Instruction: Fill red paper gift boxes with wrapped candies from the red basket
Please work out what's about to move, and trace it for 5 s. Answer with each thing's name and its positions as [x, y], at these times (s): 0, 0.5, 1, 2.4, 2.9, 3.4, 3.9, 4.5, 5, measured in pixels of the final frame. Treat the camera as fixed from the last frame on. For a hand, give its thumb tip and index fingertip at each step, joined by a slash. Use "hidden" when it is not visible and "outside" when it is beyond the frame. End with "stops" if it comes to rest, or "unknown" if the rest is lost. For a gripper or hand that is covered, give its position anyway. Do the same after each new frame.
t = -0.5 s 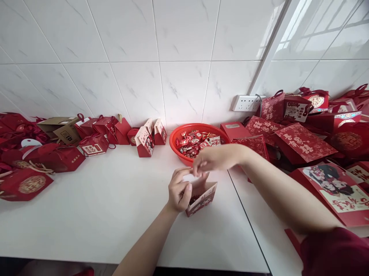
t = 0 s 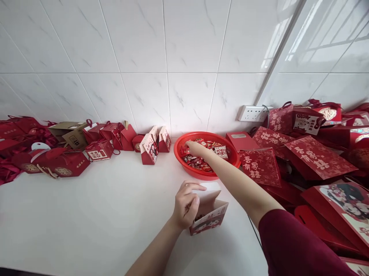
red and cream gift box with cartoon couple: [208, 213] [209, 211] [194, 195] [204, 210] [203, 207] stops
small red wrapped candy: hidden hidden [214, 160] [207, 199] hidden hidden hidden hidden hidden
left hand: [197, 199]/[198, 211] [198, 199]/[199, 211] [184, 196]/[185, 205] [198, 217]/[192, 214] [195, 192]/[194, 203] [194, 192]/[193, 203] [192, 192]/[193, 202] [118, 178]/[128, 169] [145, 170]/[139, 161]
right hand: [186, 153]/[186, 149] [186, 156]/[187, 152] [211, 166]/[206, 158] [218, 196]/[215, 202] [215, 167]/[210, 170] [193, 163]/[193, 161] [193, 163]/[195, 161] [197, 173]/[197, 170] [199, 173]/[196, 171]

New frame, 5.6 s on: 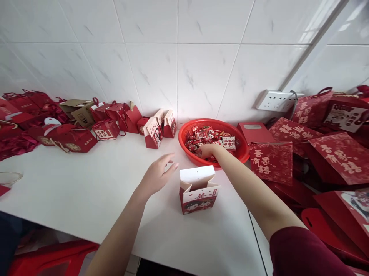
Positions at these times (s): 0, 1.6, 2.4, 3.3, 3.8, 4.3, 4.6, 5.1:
red and cream gift box with cartoon couple: [198, 192] [206, 209] [205, 187] [190, 179] [170, 133] [169, 128] [174, 127] [172, 132]
left hand: [176, 165]/[178, 152] [203, 221]/[202, 221] [203, 182]/[192, 157] [181, 168]/[182, 168] [164, 128]/[162, 130] [163, 129]/[161, 130] [172, 137]/[164, 124] [187, 177]/[189, 165]
right hand: [201, 160]/[199, 157] [241, 215]/[228, 211] [224, 183]/[216, 162] [218, 184]/[212, 182] [209, 192]/[203, 191] [207, 193]/[202, 194] [206, 192]/[202, 193] [289, 151]/[292, 141]

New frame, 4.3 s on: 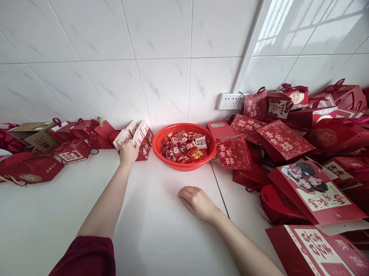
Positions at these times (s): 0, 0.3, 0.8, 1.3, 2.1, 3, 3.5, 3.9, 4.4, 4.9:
red floral gift box: [234, 153] [234, 153] [229, 153] [216, 170] [181, 208] [184, 213] [181, 210] [182, 212] [183, 220] [183, 191]
left hand: [136, 143]/[135, 144] [144, 149]/[134, 139] [166, 185]/[167, 173] [162, 184]/[165, 175] [178, 219]/[179, 216] [171, 220]/[184, 219] [169, 194]/[172, 196] [169, 199]/[156, 210] [161, 216]/[162, 231] [169, 179]/[160, 192]
right hand: [182, 197]/[179, 200] [182, 196]/[179, 198] [237, 146]/[238, 137] [229, 156]/[228, 155] [195, 192]/[192, 192] [181, 195]/[172, 193] [182, 194]/[180, 202] unknown

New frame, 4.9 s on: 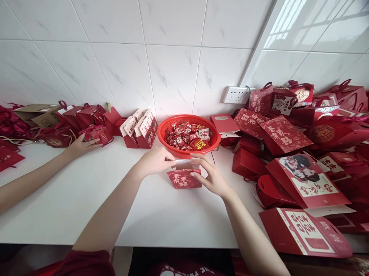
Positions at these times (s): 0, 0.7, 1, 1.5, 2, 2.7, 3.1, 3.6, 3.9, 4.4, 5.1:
red floral gift box: [185, 175] [182, 170] [186, 166] [185, 167] [184, 168] [185, 169] [186, 172] [187, 172] [185, 177] [186, 163] [185, 170]
dark red candy packet with white label: hidden hidden hidden hidden [180, 131] [181, 122] [188, 160] hidden hidden hidden [179, 174]
left hand: [174, 162]/[166, 172] [176, 136]/[174, 136] [178, 147]/[176, 140] [181, 135]/[178, 134] [183, 127]/[180, 126] [179, 126]/[175, 126] [180, 159]/[181, 160] [179, 172]/[181, 178] [181, 182]/[191, 177] [172, 165]/[181, 161] [174, 180]/[184, 170]
right hand: [193, 174]/[189, 165] [193, 173]/[194, 178] [197, 169]/[196, 173] [196, 170]/[194, 174] [195, 171]/[194, 175] [195, 172]/[193, 174] [194, 174]/[191, 171] [199, 177]/[194, 174] [192, 181]/[188, 178] [203, 161]/[196, 161] [175, 126]/[177, 125]

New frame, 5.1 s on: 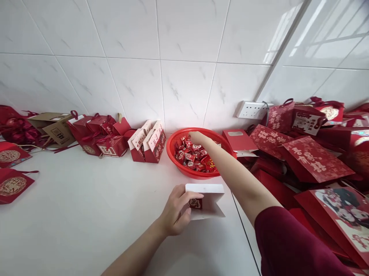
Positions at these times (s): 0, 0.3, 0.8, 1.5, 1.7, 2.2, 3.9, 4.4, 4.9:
red floral gift box: [204, 202] [202, 198] [200, 198] [200, 200] [198, 197] [204, 200] [210, 203] stops
right hand: [187, 140]/[188, 138] [185, 147]/[186, 140] [183, 144]/[188, 145] [180, 148]/[181, 141] [180, 144]/[182, 142] [226, 161]/[222, 163] [266, 202]/[254, 195] [260, 202]/[248, 195] [216, 147]/[211, 148]

